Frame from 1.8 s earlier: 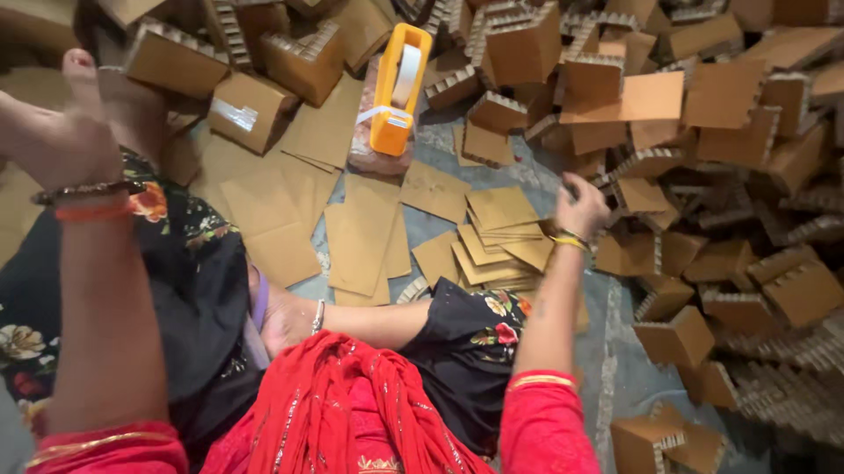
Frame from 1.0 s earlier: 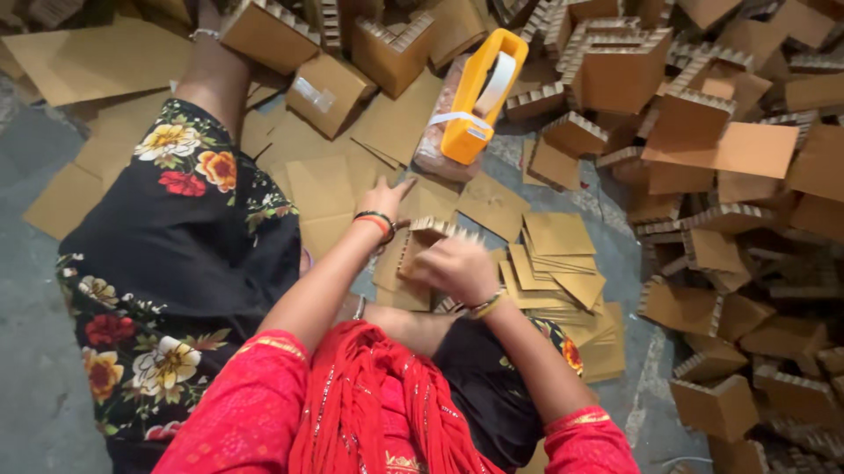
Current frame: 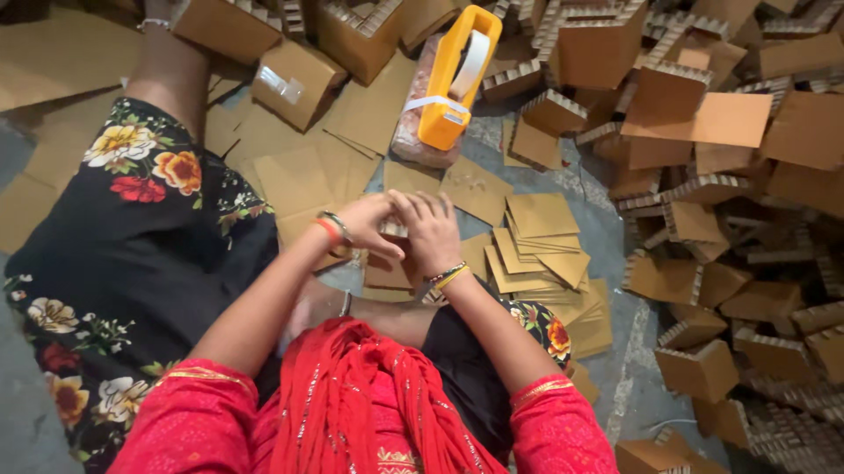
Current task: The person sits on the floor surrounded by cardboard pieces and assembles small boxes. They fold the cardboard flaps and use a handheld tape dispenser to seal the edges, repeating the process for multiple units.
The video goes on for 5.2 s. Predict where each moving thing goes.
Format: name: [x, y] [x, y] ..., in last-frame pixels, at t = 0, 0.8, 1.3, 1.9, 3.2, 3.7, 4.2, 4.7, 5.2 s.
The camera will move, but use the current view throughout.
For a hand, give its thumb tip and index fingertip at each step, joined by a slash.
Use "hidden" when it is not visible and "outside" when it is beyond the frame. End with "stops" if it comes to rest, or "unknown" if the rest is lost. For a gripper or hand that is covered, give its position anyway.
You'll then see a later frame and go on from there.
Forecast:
L-shaped honeycomb cardboard piece: [392, 253] [399, 234] [416, 228] [420, 215] [429, 185] [428, 210] [409, 211] [402, 180] [412, 199]
small creased cardboard sheet: [476, 190] [493, 172] [416, 240] [415, 226] hidden hidden hidden hidden hidden
left hand: [397, 247]/[398, 224] [378, 226]/[393, 207] [393, 218]/[408, 206] [407, 210]/[406, 199] [414, 160]/[417, 158] [421, 191]/[422, 190] [383, 209]/[400, 192] [384, 259]/[365, 259] [398, 168]/[399, 169]
right hand: [401, 238]/[394, 196] [513, 188]/[516, 177] [418, 244]/[433, 212] [402, 216]/[419, 197] [427, 176]/[458, 168] [445, 182]/[444, 185] [442, 184]/[441, 182] [428, 180]/[434, 157] [458, 155]/[456, 148]

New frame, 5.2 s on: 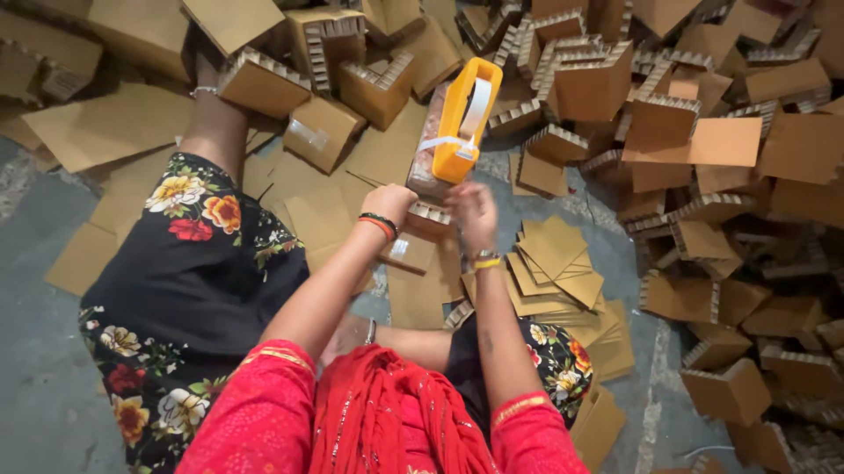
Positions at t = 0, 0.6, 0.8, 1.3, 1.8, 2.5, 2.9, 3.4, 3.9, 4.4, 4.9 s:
L-shaped honeycomb cardboard piece: [419, 234] [423, 233] [423, 233] [425, 219] [432, 219] [425, 243] [407, 240] [414, 229] [424, 221] [441, 206] [444, 204]
left hand: [405, 207]/[406, 207] [407, 204]/[410, 207] [406, 202]/[410, 206] [411, 186]/[414, 189] [417, 187]/[418, 188] [415, 247]/[419, 237] [405, 227]/[417, 211] [393, 236]/[419, 182] [404, 215]/[420, 198] [422, 196]/[435, 175] [425, 199]/[434, 184]
right hand: [459, 192]/[457, 186] [484, 147]/[479, 155] [476, 137]/[476, 149] [447, 215]/[441, 231] [423, 224]/[453, 219] [437, 230]/[435, 216] [451, 209]/[446, 202] [422, 253]/[430, 208] [466, 131]/[464, 138] [433, 221]/[433, 232] [428, 215]/[447, 229]

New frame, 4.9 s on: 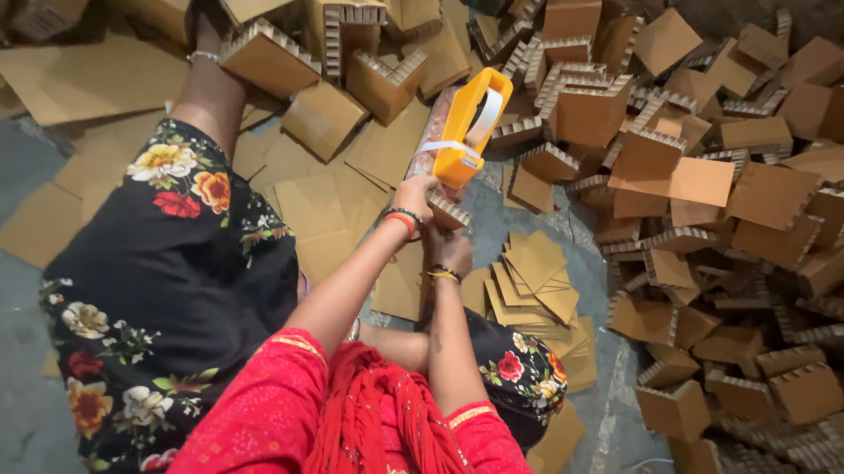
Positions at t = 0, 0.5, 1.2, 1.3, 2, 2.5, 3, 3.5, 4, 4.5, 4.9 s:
L-shaped honeycomb cardboard piece: [446, 213] [444, 212] [426, 283] [413, 292] hidden hidden hidden hidden hidden hidden hidden
stack of flat cardboard sheets: [314, 217] [314, 217] [314, 217] [314, 217] [314, 217] [317, 222] [371, 217] [354, 205] [384, 216] [419, 257] [393, 278]
left hand: [429, 206]/[439, 193] [424, 206]/[430, 187] [410, 277]/[434, 267] [402, 276]/[424, 267] [307, 223]/[278, 198] [305, 207]/[263, 167] [302, 155]/[284, 130] [342, 170]/[310, 171] [350, 257]/[334, 239] [382, 285]/[375, 215] [385, 303]/[363, 214]
right hand: [427, 222]/[443, 237] [443, 189]/[445, 188] [457, 231]/[460, 223] [470, 224]/[470, 216] [356, 242]/[374, 223] [330, 251]/[354, 233] [368, 237]/[376, 230] [359, 202]/[360, 199] [365, 273]/[358, 257] [380, 281]/[384, 251] [382, 297]/[423, 232]

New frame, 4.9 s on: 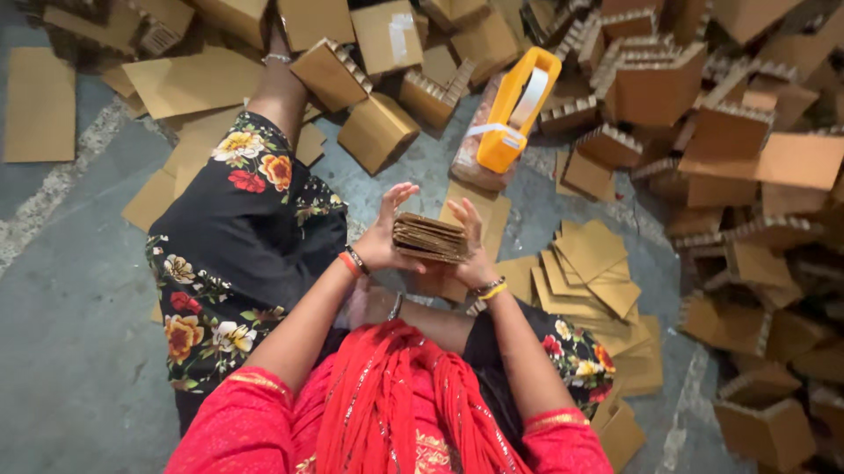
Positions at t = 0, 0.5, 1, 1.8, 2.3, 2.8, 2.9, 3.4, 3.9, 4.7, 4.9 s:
stack of flat cardboard sheets: [430, 240] [452, 229] [425, 219] [462, 234] [463, 231] [430, 215] [429, 218] [441, 225] [459, 228] stops
light orange honeycomb cardboard corner: [799, 163] [799, 163] [799, 163] [799, 163] [799, 163] [799, 163] [799, 163] [799, 163] [799, 163] [693, 214] hidden
brown honeycomb cardboard corner: outside outside outside outside outside outside outside outside outside [817, 158] [772, 151]
left hand: [425, 269]/[404, 182] [439, 253]/[430, 210] [425, 238]/[404, 184] [450, 233]/[447, 222] [439, 247]/[439, 205] [421, 220]/[401, 209] [420, 219]/[395, 207] [430, 225]/[400, 194] [478, 211]/[475, 178] [479, 222]/[474, 190] [473, 223]/[470, 192]
right hand: [425, 267]/[464, 203] [428, 249]/[449, 221] [419, 235]/[425, 215] [455, 238]/[457, 229] [456, 249]/[476, 219] [490, 228]/[497, 216] [491, 226]/[500, 213] [518, 207]/[528, 201] outside [778, 283]/[793, 284] [643, 268]/[636, 258]

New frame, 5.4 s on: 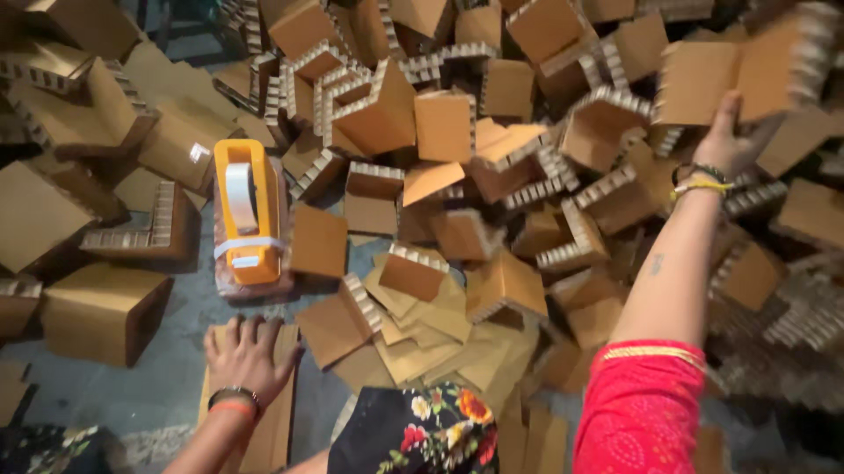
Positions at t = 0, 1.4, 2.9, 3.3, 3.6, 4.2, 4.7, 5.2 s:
L-shaped honeycomb cardboard piece: hidden [328, 360] [272, 407] [285, 391] [282, 389] [279, 396] stops
creased rectangular cardboard sheet: hidden hidden hidden hidden hidden [464, 263] [542, 267] [265, 448]
left hand: [298, 350]/[277, 319] [258, 343]/[248, 329] [283, 397]/[278, 369] [280, 382]/[273, 358] [279, 381]/[272, 356] [279, 385]/[269, 361] [276, 383]/[265, 359] [268, 375]/[269, 361]
right hand: [737, 86]/[761, 80] [355, 362]/[358, 339] [283, 397]/[262, 347] [416, 313]/[414, 291] [413, 288]/[409, 274] [510, 270]/[508, 270] [579, 297]/[571, 271] outside

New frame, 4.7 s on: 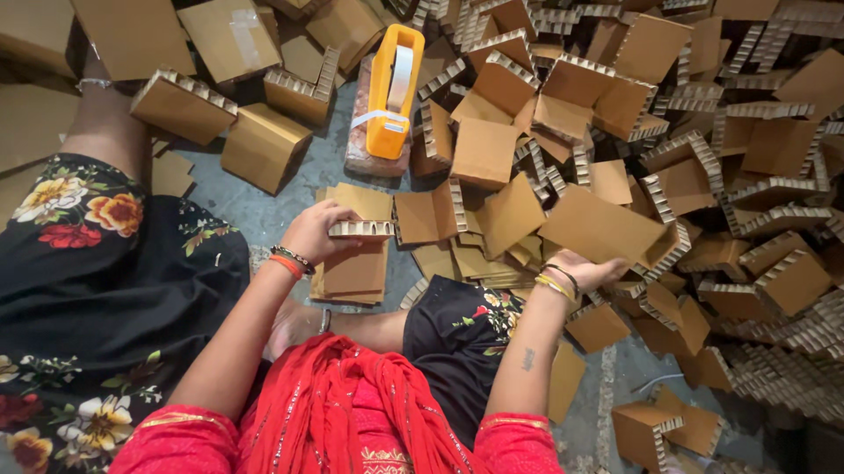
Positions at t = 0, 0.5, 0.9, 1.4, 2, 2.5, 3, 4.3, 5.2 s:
L-shaped honeycomb cardboard piece: [357, 250] [355, 257] [367, 260] [370, 255] [377, 206] [382, 200] [378, 199] [370, 207] [382, 204]
creased rectangular cardboard sheet: [600, 228] [360, 277] [370, 269] [363, 277] hidden hidden hidden hidden hidden
left hand: [359, 244]/[355, 222] [352, 235]/[355, 225] [349, 241]/[363, 225] [355, 264]/[368, 236] [354, 182]/[372, 175] [368, 171]/[376, 169] [368, 172]/[381, 171] [350, 265]/[328, 258] [358, 178]/[362, 180]
right hand: [627, 259]/[623, 240] [374, 308]/[372, 306] [384, 304]/[356, 279] [372, 300]/[357, 265] [414, 138]/[419, 129] [389, 193]/[398, 218] [390, 151]/[396, 155] [379, 200]/[386, 174] [413, 138]/[413, 158]

